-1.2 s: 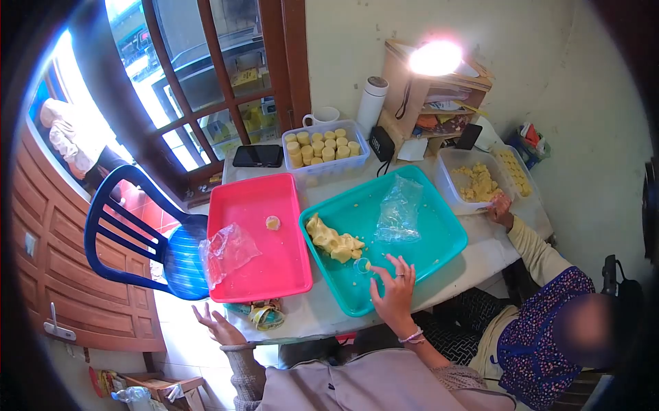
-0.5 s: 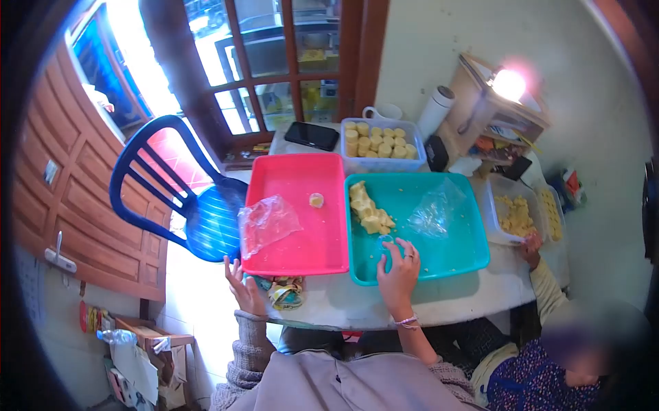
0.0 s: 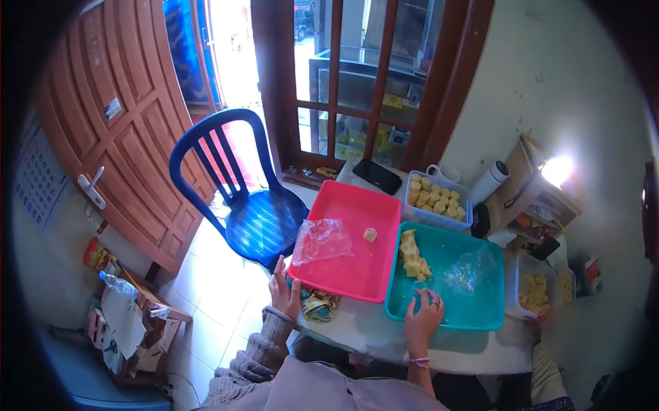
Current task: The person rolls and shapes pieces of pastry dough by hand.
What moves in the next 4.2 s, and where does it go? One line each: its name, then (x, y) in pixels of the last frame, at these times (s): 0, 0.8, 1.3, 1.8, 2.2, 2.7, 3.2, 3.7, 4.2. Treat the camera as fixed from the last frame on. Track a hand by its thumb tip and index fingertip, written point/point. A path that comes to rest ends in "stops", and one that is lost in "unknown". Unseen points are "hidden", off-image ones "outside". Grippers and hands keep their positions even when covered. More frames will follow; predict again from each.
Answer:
left hand: (297, 278)/(279, 258) (300, 278)/(281, 255) (309, 275)/(290, 254) (314, 264)/(293, 246) (315, 264)/(293, 246) (311, 270)/(291, 249) (304, 281)/(286, 255) stops
right hand: (415, 302)/(419, 293) (414, 305)/(419, 295) (413, 309)/(418, 299) (414, 307)/(419, 298) (412, 309)/(418, 299) (414, 311)/(417, 303) (413, 312)/(412, 308) stops

